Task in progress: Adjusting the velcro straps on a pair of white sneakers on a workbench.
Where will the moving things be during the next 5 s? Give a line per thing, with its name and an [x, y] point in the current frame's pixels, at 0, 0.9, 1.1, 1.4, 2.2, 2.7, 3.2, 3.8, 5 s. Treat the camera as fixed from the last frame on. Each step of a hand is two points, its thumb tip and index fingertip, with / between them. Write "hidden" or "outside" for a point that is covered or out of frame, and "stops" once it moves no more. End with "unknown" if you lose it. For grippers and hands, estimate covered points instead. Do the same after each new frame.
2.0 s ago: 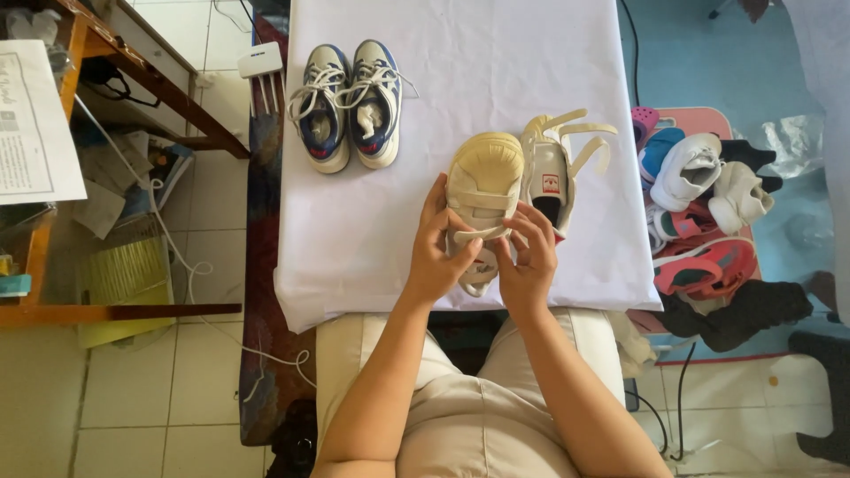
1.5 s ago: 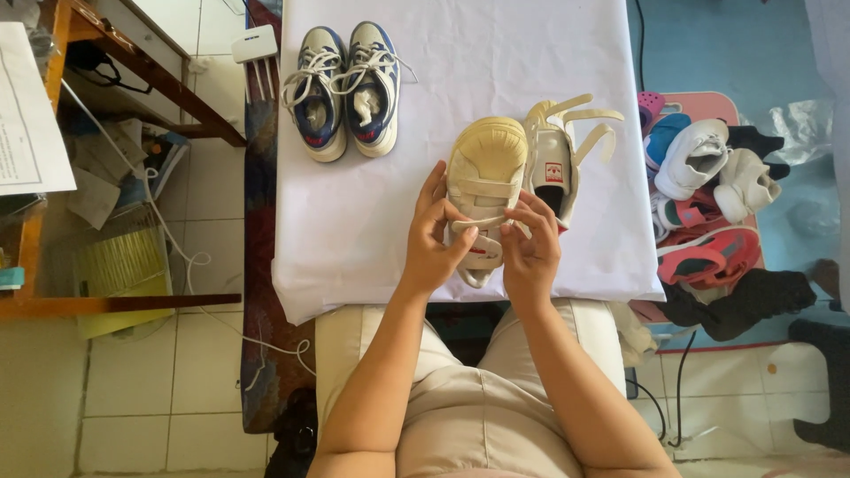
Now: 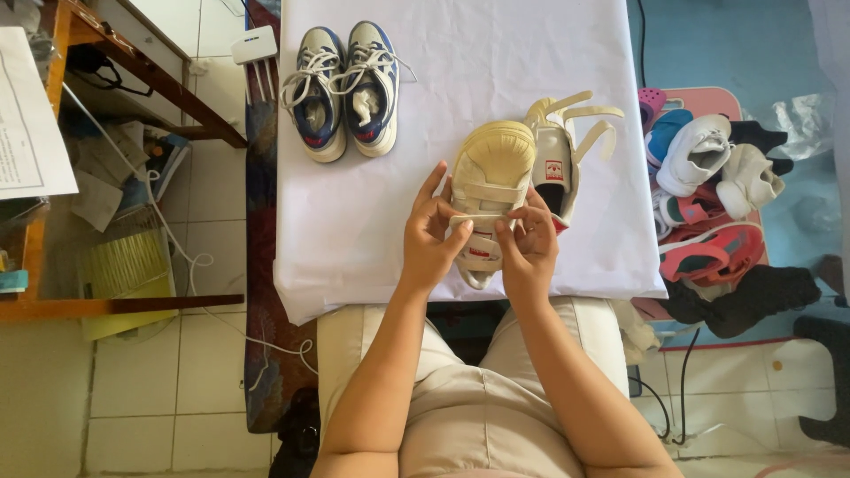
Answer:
left hand: [470, 224]/[464, 220] [468, 220]/[461, 221] [469, 220]/[460, 221] [468, 220]/[458, 221] [465, 214]/[455, 216] [462, 215]/[450, 209] [464, 215]/[452, 209] [478, 218]/[440, 172] [450, 201]/[429, 181]
right hand: [499, 222]/[514, 220] [494, 222]/[547, 189] [488, 221]/[540, 178] [491, 221]/[537, 181] [493, 222]/[534, 187] [504, 221]/[534, 184] [505, 218]/[539, 188] [501, 220]/[537, 185] [507, 227]/[511, 219]

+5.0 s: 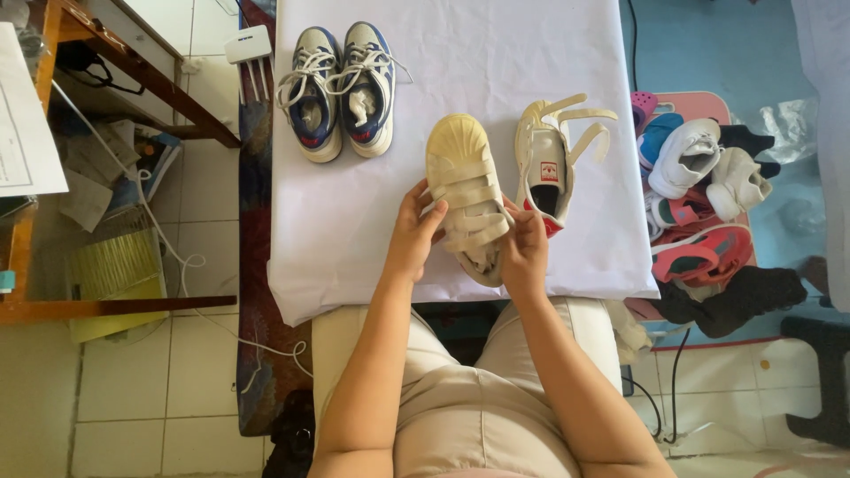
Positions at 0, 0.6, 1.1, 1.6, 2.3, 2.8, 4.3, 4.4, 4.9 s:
white velcro sneaker with red heel: [469, 197] [467, 214] [466, 216] [469, 209] [469, 201] stops
left hand: [447, 199]/[426, 180] [451, 239]/[442, 228] [396, 191]/[396, 209] [432, 203]/[428, 206] [482, 246]/[475, 237] [483, 243]/[481, 234] [476, 234]/[475, 207] [477, 232]/[474, 205] [483, 226]/[476, 202]
right hand: [503, 225]/[507, 217] [497, 218]/[501, 219] [499, 221]/[502, 221] [504, 222]/[505, 224] [498, 237]/[501, 237] [493, 239]/[498, 244] stops

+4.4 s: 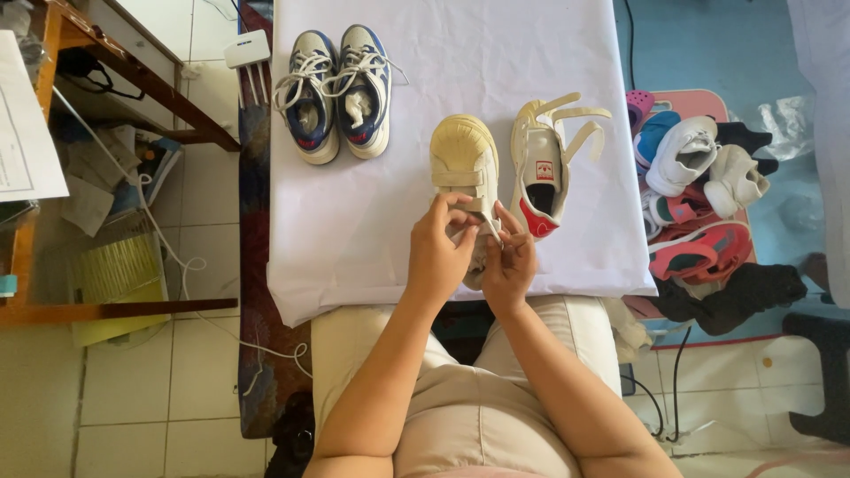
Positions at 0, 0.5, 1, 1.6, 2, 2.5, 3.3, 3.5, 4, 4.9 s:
left hand: [474, 230]/[470, 203] [480, 225]/[473, 200] [470, 247]/[412, 181] [473, 239]/[430, 194] [474, 241]/[432, 191] stops
right hand: [492, 238]/[500, 245] [491, 237]/[501, 244] [507, 229]/[514, 232] [517, 215]/[523, 199] [508, 205]/[501, 202] [509, 206]/[507, 212] [545, 199]/[540, 205] [564, 193]/[558, 202] [578, 192]/[575, 187] [484, 231]/[502, 199]

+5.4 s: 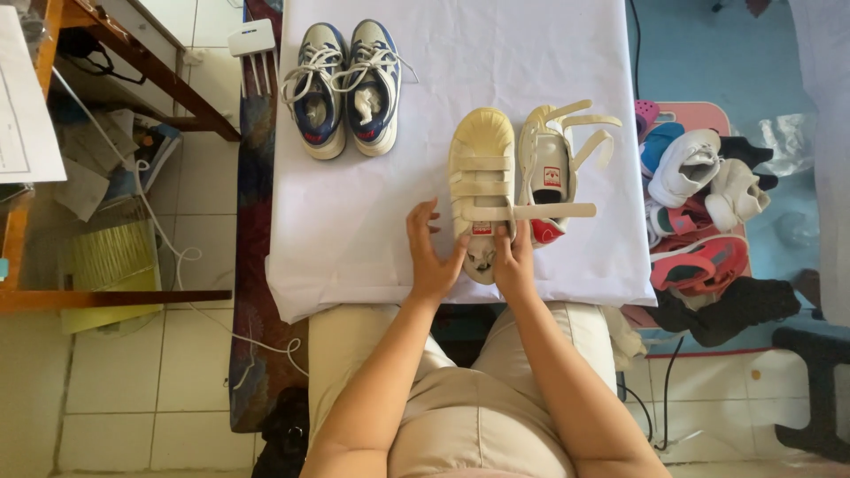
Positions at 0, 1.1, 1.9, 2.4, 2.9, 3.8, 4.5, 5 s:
left hand: [466, 237]/[434, 199] [477, 225]/[468, 216] [519, 231]/[515, 214] [517, 232]/[517, 215] [500, 220]/[501, 213] [466, 215]/[456, 210] [459, 218]/[452, 217] [457, 218]/[450, 216]
right hand: [507, 224]/[515, 197] [510, 229]/[510, 207] [491, 232]/[495, 215] [485, 234]/[488, 222] [498, 232]/[504, 206] [502, 232]/[509, 207] stops

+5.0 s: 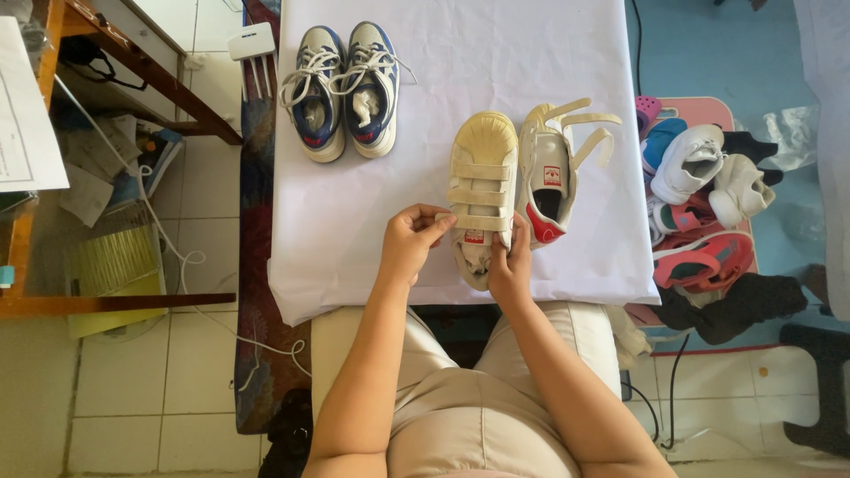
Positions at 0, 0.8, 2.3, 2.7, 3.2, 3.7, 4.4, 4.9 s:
white velcro sneaker with red heel: [483, 198] [482, 199] [476, 201] [481, 200] [481, 200] [479, 198] [477, 200] [459, 207]
left hand: [455, 219]/[448, 216] [455, 217]/[449, 212] [484, 231]/[471, 229] [482, 234]/[466, 219] [471, 231]/[477, 220] [464, 230]/[465, 221] [472, 218]/[473, 209] [457, 221]/[455, 207]
right hand: [503, 234]/[509, 208] [503, 235]/[508, 209] [496, 239]/[502, 211] [501, 236]/[506, 210] [500, 237]/[506, 210] [499, 234]/[503, 210] [503, 226]/[492, 211] [488, 227]/[480, 226]

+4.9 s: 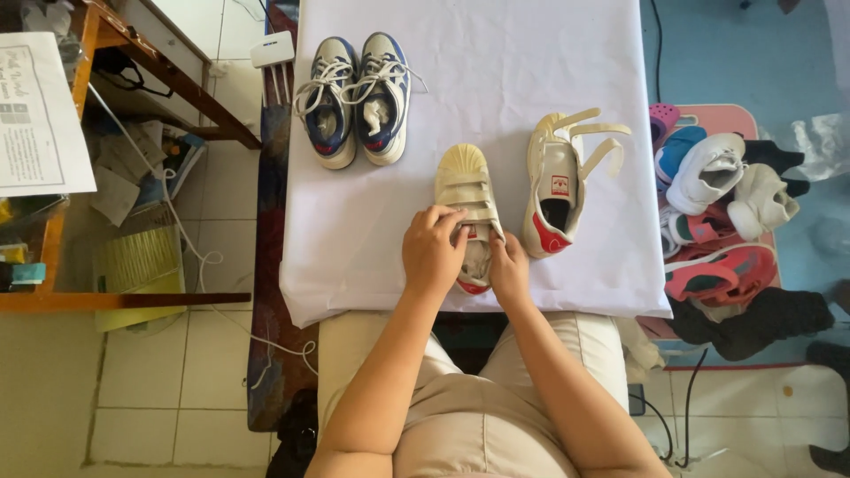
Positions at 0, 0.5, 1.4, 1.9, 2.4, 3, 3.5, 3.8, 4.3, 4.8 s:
left hand: [465, 230]/[463, 217] [466, 232]/[465, 225] [481, 232]/[488, 227] [468, 234]/[472, 231] [466, 235]/[466, 230] [422, 229]/[431, 222] [450, 230]/[443, 228] [450, 230]/[440, 225] [467, 227]/[461, 224] [468, 236]/[468, 220]

